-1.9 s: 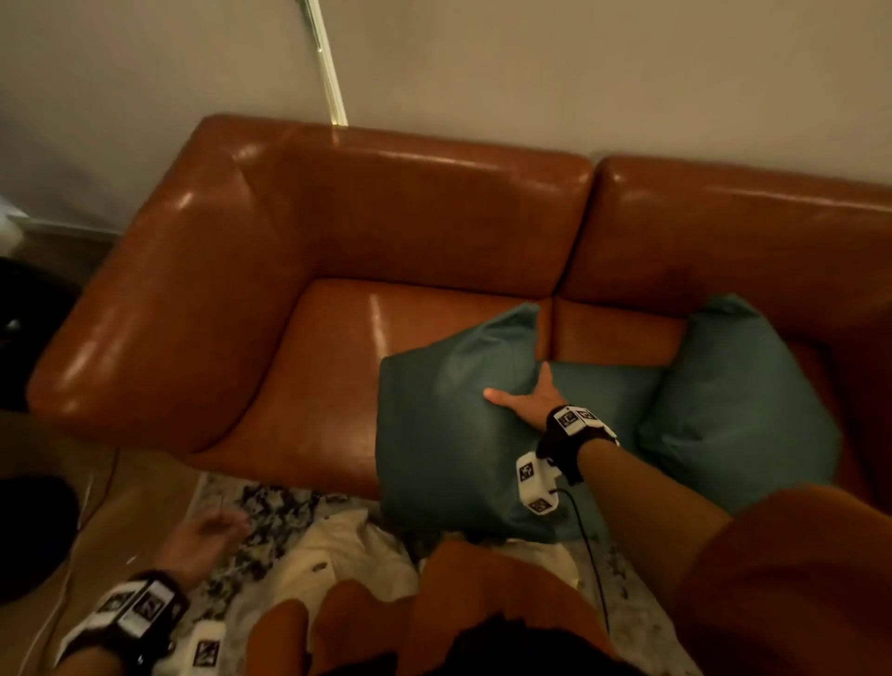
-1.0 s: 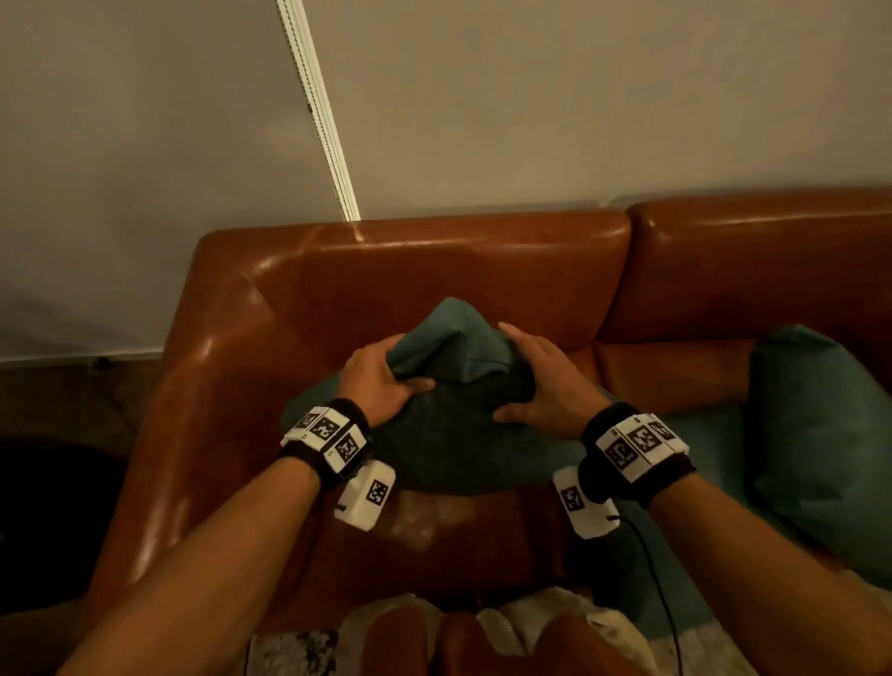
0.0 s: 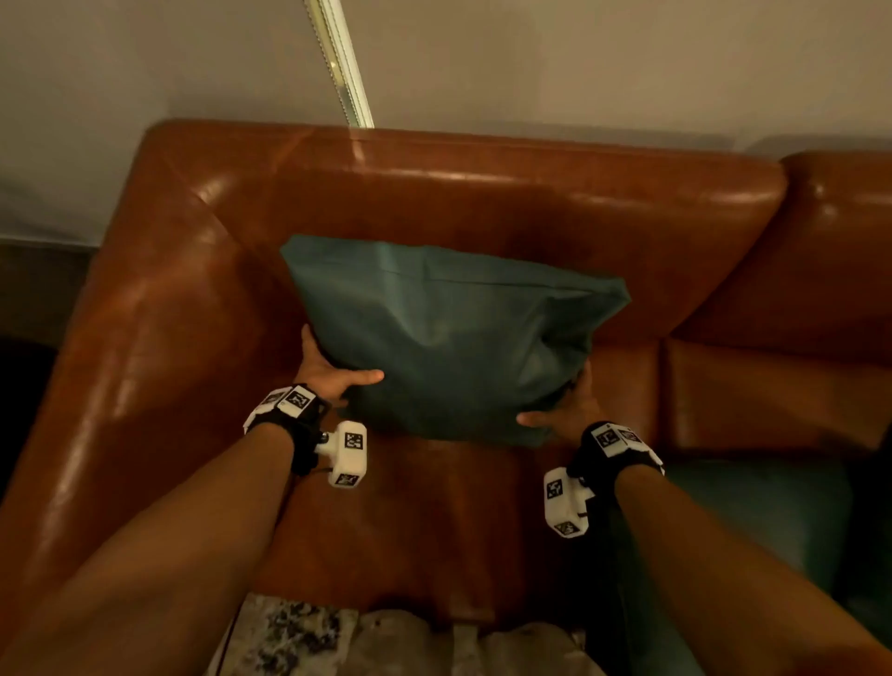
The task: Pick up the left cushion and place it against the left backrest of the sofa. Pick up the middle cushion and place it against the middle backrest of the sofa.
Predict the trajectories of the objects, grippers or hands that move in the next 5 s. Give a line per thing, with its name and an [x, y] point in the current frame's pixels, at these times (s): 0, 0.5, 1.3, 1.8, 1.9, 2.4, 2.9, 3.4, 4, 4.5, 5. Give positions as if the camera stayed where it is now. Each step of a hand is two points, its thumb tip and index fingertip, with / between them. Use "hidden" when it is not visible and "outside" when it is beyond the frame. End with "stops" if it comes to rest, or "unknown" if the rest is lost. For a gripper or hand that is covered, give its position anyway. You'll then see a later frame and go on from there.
teal square cushion: [449, 339] [436, 328] [434, 326] [429, 333] [418, 339] stops
teal square cushion: [746, 537] [746, 537] [746, 537] [746, 537] [746, 537] [737, 571] [678, 496] [836, 436] [857, 360] [825, 336] [711, 333]
left hand: [383, 375]/[319, 324] [368, 385]/[326, 342] [370, 374]/[322, 342] [377, 393]/[329, 355] [385, 407]/[337, 373] [467, 488]/[451, 461] [643, 646]/[595, 480] [822, 528]/[792, 447] [738, 467]/[650, 421] [764, 363]/[683, 328] [711, 370]/[618, 309]
right hand: [512, 419]/[580, 350] [496, 400]/[541, 357] [514, 401]/[564, 354] [539, 461]/[561, 416] [564, 492]/[585, 440] [652, 491]/[651, 478] [829, 416]/[831, 424] [829, 587]/[823, 445] outside outside [832, 400]/[879, 357]

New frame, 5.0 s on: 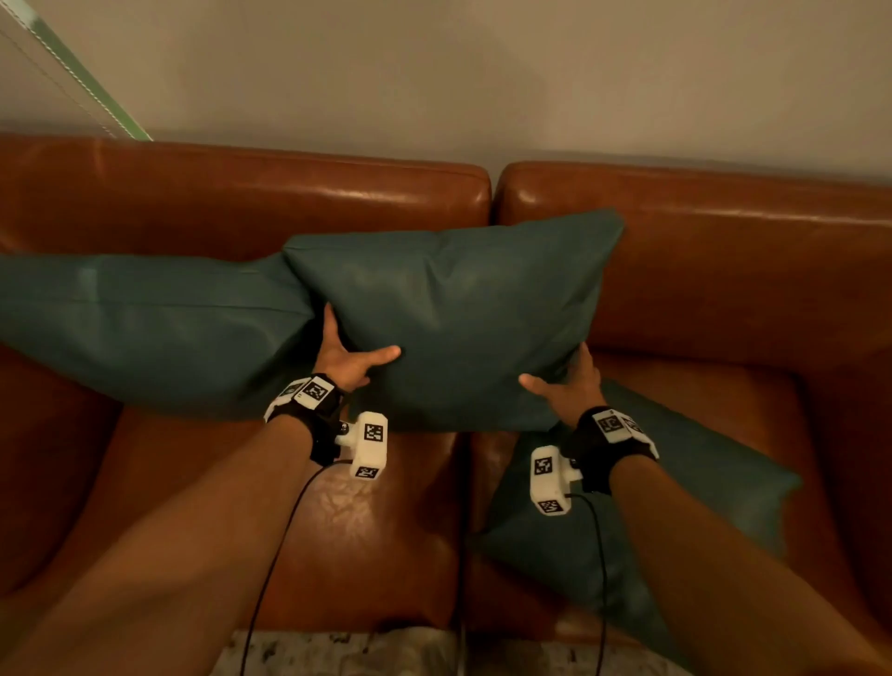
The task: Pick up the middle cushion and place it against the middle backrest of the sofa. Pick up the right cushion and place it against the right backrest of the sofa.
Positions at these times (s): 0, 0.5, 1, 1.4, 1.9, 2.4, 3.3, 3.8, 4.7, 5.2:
teal square cushion: [662, 495] [662, 495] [717, 462] [782, 490] [740, 494] [725, 371] [749, 369] [708, 352] [732, 355] [738, 357]
left hand: [399, 350]/[333, 298] [417, 359]/[341, 323] [611, 411]/[544, 372] [762, 460]/[682, 388] [735, 428]/[681, 369] [716, 532]/[600, 406] [737, 400]/[646, 342] [693, 394]/[624, 343] [731, 404]/[643, 359] [719, 408]/[660, 375]
right hand: [520, 376]/[580, 339] [510, 558]/[490, 518] [654, 435]/[636, 426] [785, 364]/[776, 351] [802, 361]/[804, 346] outside [861, 389]/outside [797, 398]/[862, 354] [823, 416]/[834, 376] [864, 409]/[852, 377]

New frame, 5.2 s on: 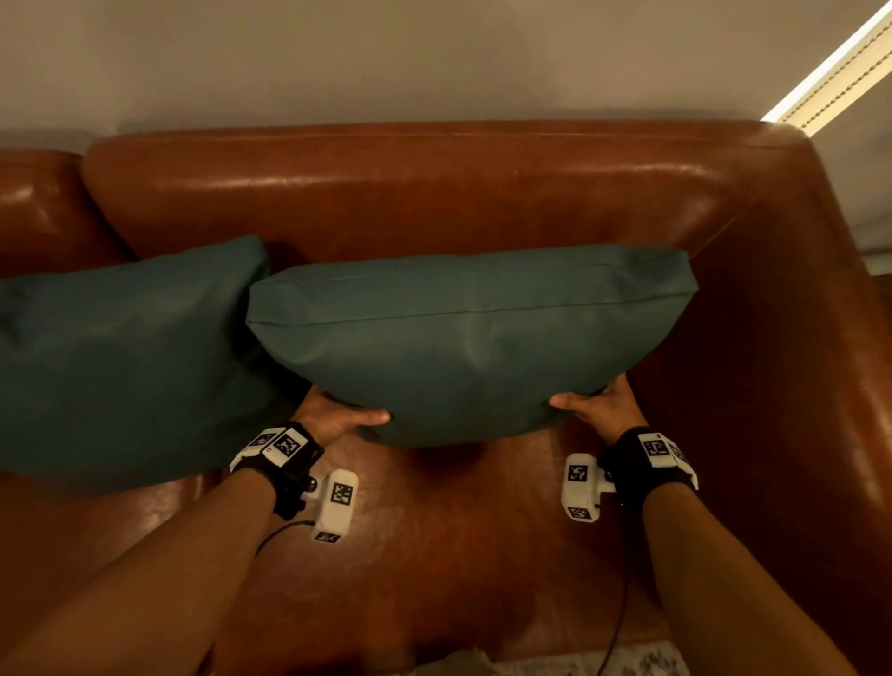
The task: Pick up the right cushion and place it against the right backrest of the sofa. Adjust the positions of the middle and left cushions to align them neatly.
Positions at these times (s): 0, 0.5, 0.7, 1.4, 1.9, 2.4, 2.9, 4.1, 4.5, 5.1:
teal square cushion: [132, 365] [132, 365] [132, 365] [132, 365] [132, 365] [140, 359] [152, 355] [171, 341] [170, 340] [190, 350]
teal square cushion: [471, 342] [512, 335] [513, 335] [534, 345] stops
left hand: [393, 418]/[363, 379] [438, 406]/[411, 366] [426, 407]/[406, 365] [347, 431]/[297, 377] [33, 495]/[18, 475] outside [5, 413]/outside [37, 414]/outside [31, 419]/outside outside
right hand: [546, 399]/[581, 352] [589, 391]/[626, 352] [578, 394]/[625, 356] [424, 486]/[458, 478] [202, 471]/[265, 437] [191, 412]/[293, 346] [197, 403]/[281, 345] [196, 390]/[297, 341] [197, 398]/[292, 345] outside

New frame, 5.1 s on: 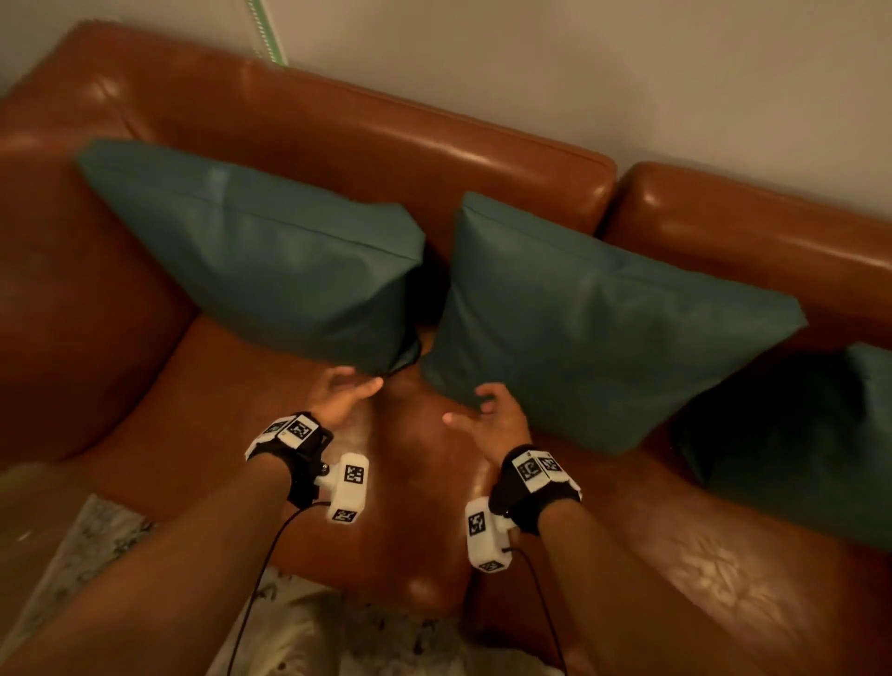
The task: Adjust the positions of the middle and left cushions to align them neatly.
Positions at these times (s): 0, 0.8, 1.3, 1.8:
teal square cushion: [279, 258] [318, 242] [292, 240] [286, 240]
left hand: [379, 383]/[356, 372] [223, 257]/[196, 221] [192, 251]/[175, 225] [192, 248]/[180, 231]
right hand: [442, 420]/[472, 395] [324, 291]/[399, 272] [310, 308]/[361, 280] [292, 296]/[375, 274]

